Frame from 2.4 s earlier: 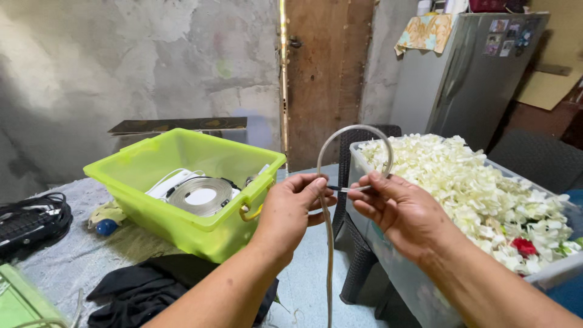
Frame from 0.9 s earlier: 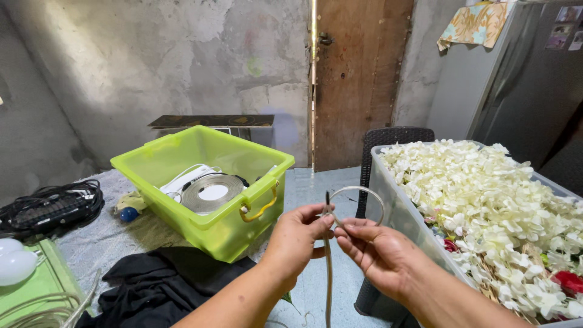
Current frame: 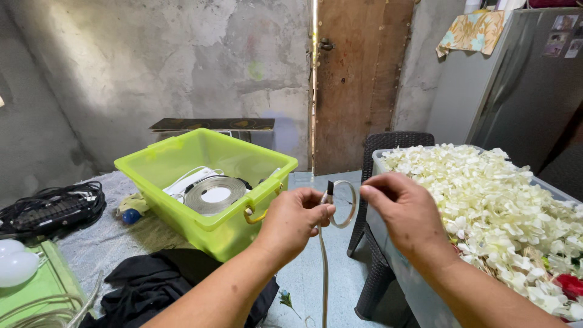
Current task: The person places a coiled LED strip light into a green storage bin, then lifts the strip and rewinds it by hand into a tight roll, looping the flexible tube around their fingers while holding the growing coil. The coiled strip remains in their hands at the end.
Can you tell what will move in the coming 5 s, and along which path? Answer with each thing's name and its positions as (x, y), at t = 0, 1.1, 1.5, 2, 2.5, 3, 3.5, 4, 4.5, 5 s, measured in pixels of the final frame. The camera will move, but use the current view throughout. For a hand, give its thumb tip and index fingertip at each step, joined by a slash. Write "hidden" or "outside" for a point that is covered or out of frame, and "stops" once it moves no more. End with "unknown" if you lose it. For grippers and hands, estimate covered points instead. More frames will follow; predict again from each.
translucent LED strip light: (339, 205) (335, 210) (341, 217) (342, 214) (337, 212) (336, 217) (334, 215) (338, 215) (334, 216) (333, 184)
left hand: (334, 207)/(333, 207) (334, 224)/(329, 222) (338, 221)/(335, 224) (340, 208)/(339, 212) (336, 207)/(332, 208) (341, 215)/(326, 204) (332, 192)/(331, 194) (334, 203)/(332, 200) (331, 201)/(328, 210) (320, 176)/(326, 188)
right hand: (364, 189)/(365, 190) (357, 196)/(357, 201) (347, 209)/(356, 199) (354, 205)/(362, 200) (349, 210)/(352, 216) (344, 211)/(348, 203) (344, 208)/(352, 193) (342, 206)/(344, 207) (342, 202)/(337, 205) (356, 181)/(349, 182)

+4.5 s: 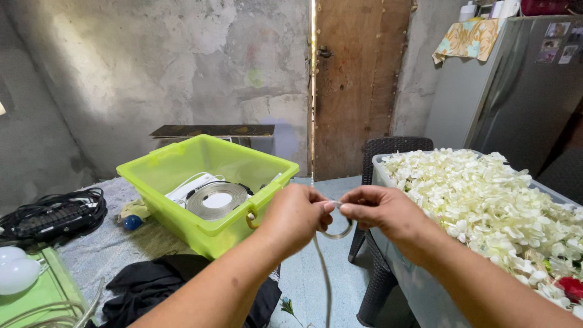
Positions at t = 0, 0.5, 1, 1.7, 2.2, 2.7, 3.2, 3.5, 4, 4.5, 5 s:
translucent LED strip light: (335, 220) (334, 188) (338, 195) (335, 205) (329, 220) (332, 218) (335, 210) (338, 196) (345, 186) (336, 187) (341, 191)
left hand: (333, 205)/(329, 214) (322, 181)/(327, 192) (329, 190)/(327, 199) (332, 200)/(328, 207) (330, 212)/(325, 216) (334, 200)/(329, 192) (328, 195)/(325, 204) (329, 199)/(327, 200) (336, 194)/(334, 192) (328, 185)/(329, 183) (332, 186)/(329, 178)
right hand: (344, 207)/(339, 209) (357, 186)/(351, 186) (353, 178)/(348, 184) (353, 187)/(343, 192) (340, 210)/(336, 213) (345, 209)/(337, 210) (351, 200)/(343, 202) (357, 189)/(350, 192) (364, 183)/(358, 186) (354, 194)/(349, 196) (348, 188)/(345, 191)

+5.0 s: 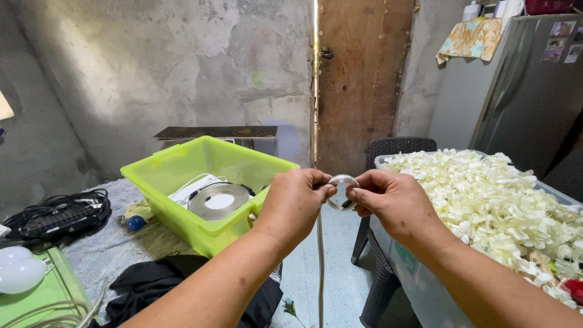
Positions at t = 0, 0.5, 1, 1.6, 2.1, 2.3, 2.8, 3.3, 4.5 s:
translucent LED strip light: (343, 192) (344, 201) (341, 197) (340, 193) (334, 192) (341, 189) (340, 195) (337, 214) (343, 193)
left hand: (333, 188)/(330, 179) (338, 201)/(334, 190) (328, 203)/(328, 198) (326, 195)/(328, 193) (318, 190)/(321, 184) (324, 199)/(328, 196) (321, 196)/(327, 196) (330, 211)/(326, 206) (328, 201)/(330, 193)
right hand: (349, 190)/(346, 192) (346, 190)/(344, 191) (358, 186)/(351, 189) (359, 191)/(354, 194) (353, 191)/(344, 198) (359, 189)/(351, 193) (352, 203)/(343, 210) (340, 212)/(337, 203) (361, 186)/(351, 189)

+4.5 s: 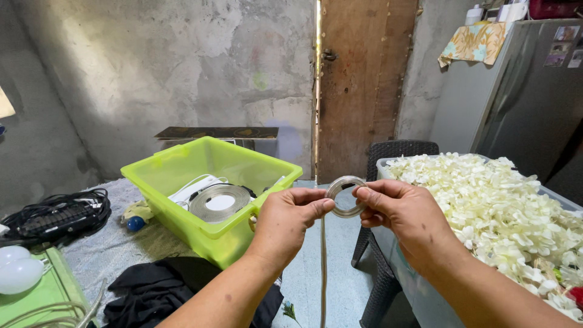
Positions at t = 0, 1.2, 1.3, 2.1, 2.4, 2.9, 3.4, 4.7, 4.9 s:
translucent LED strip light: (346, 197) (351, 219) (351, 221) (352, 191) (358, 185) (358, 187) (359, 195) (363, 195) (362, 188)
left hand: (330, 204)/(332, 196) (342, 219)/(337, 212) (342, 221)/(338, 213) (335, 193)/(334, 188) (341, 194)/(342, 189) (340, 192)/(342, 189) (342, 207)/(346, 209) (342, 210)/(341, 206) (345, 208)/(347, 208)
right hand: (365, 190)/(354, 193) (349, 216)/(352, 207) (347, 218)/(351, 208) (366, 184)/(357, 188) (374, 177)/(365, 181) (371, 181)/(364, 183) (371, 188)/(365, 192) (375, 181)/(369, 195) (382, 176)/(371, 187)

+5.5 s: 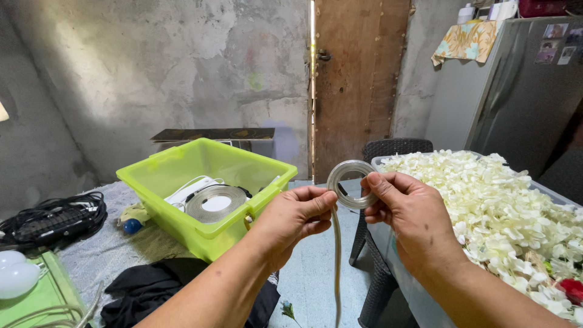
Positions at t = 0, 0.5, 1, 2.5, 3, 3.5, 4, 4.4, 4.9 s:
translucent LED strip light: (353, 184) (358, 187) (362, 208) (360, 193) (357, 192) (364, 211) (361, 219) (367, 203) (367, 198)
left hand: (332, 194)/(334, 200) (341, 197)/(342, 202) (345, 210)/(341, 207) (340, 198)/(340, 198) (337, 193)/(338, 196) (351, 207)/(342, 204) (348, 213)/(341, 209) (345, 208)/(341, 206) (346, 207)/(342, 207)
right hand: (377, 177)/(363, 184) (381, 180)/(368, 191) (356, 191)/(352, 196) (377, 178)/(368, 182) (373, 178)/(368, 187) (354, 195)/(354, 197) (352, 210)/(356, 200) (372, 187)/(365, 188) (379, 178)/(368, 183)

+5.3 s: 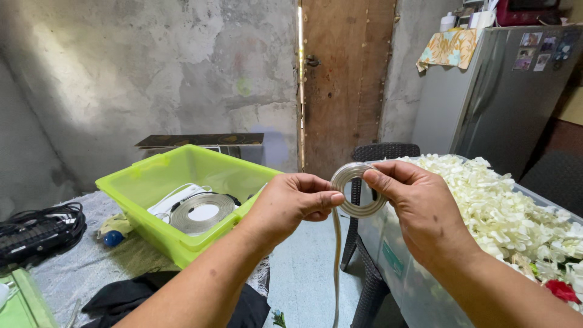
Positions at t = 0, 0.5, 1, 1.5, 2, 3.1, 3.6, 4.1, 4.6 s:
translucent LED strip light: (358, 190) (354, 192) (347, 180) (324, 169) (318, 178) (316, 209) (329, 204) (329, 202) (320, 209)
left hand: (338, 195)/(338, 195) (339, 194)/(339, 194) (331, 181)/(333, 183) (304, 175)/(310, 178) (298, 184)/(303, 187) (297, 204)/(298, 213) (316, 200)/(317, 213) (320, 211)/(320, 223) (333, 225)/(333, 227)
right hand: (374, 173)/(362, 172) (364, 181)/(357, 184) (392, 171)/(356, 187) (337, 220)/(331, 230) (344, 218)/(343, 218) (353, 236)/(323, 187) (351, 230)/(334, 200) (341, 230)/(337, 201) (340, 248)/(332, 207)

